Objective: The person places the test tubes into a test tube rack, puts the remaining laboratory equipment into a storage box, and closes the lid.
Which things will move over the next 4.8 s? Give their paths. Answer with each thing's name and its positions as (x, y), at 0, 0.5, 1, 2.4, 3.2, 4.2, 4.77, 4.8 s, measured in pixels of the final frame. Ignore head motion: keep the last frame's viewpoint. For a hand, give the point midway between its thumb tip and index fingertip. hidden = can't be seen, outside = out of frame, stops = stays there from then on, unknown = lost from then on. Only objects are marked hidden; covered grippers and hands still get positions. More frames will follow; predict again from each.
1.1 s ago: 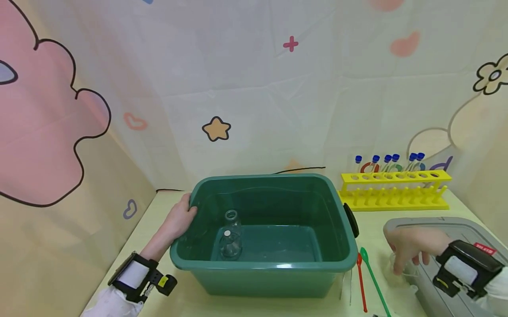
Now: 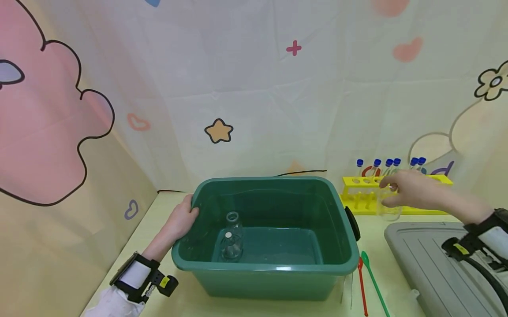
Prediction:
clear glass beaker: (389, 203) (327, 184) (258, 211) (224, 255) (224, 257) stops
right hand: (375, 195) (321, 174) (257, 206) (228, 251) (229, 255) (235, 226) (258, 198) (260, 197)

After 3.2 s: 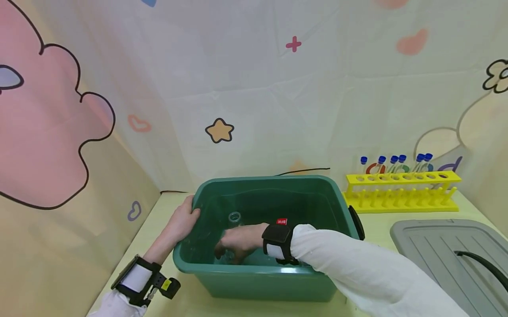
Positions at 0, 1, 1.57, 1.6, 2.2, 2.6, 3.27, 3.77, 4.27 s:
right hand: (231, 256) (236, 227) (260, 198) (262, 197) (301, 183) (339, 187) (371, 230) (390, 263) (406, 281)

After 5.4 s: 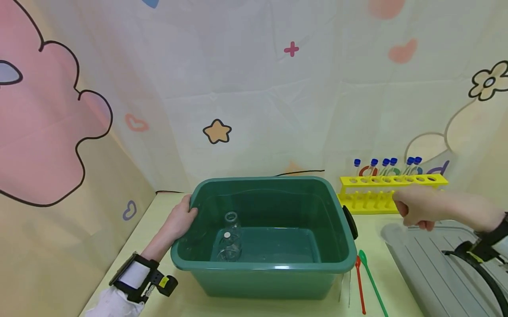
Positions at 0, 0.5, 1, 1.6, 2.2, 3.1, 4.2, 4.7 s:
translucent plastic funnel: (395, 234) (343, 186) (281, 201) (255, 219) (255, 230) (255, 234) stops
right hand: (395, 218) (354, 176) (286, 189) (262, 205) (259, 215) (257, 220) (257, 204) (272, 187)

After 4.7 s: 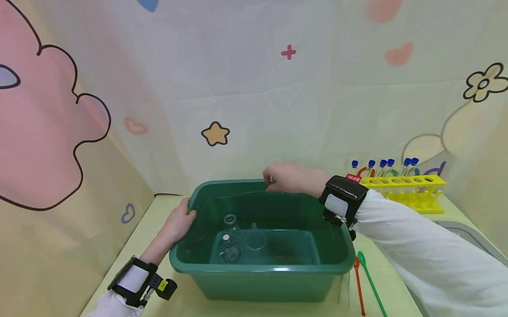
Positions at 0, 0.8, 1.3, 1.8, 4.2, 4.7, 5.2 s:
metal tweezers: (345, 288) (345, 288) (345, 288) (345, 288) hidden hidden (370, 204)
right hand: (271, 189) (301, 166) (329, 152) (357, 175) unknown

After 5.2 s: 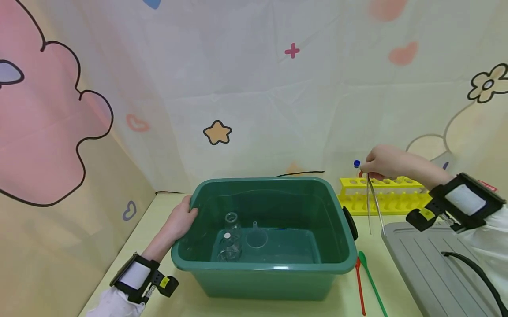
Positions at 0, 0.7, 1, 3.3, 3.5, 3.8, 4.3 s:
metal tweezers: (372, 204) (313, 202) (299, 209) hidden (276, 249) stops
right hand: (364, 174) (310, 173) (296, 178) unknown

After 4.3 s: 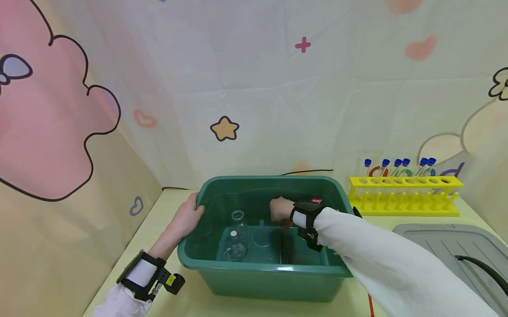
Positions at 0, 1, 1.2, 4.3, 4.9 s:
green plastic spoon: (385, 289) (385, 289) (385, 289) hidden (396, 222)

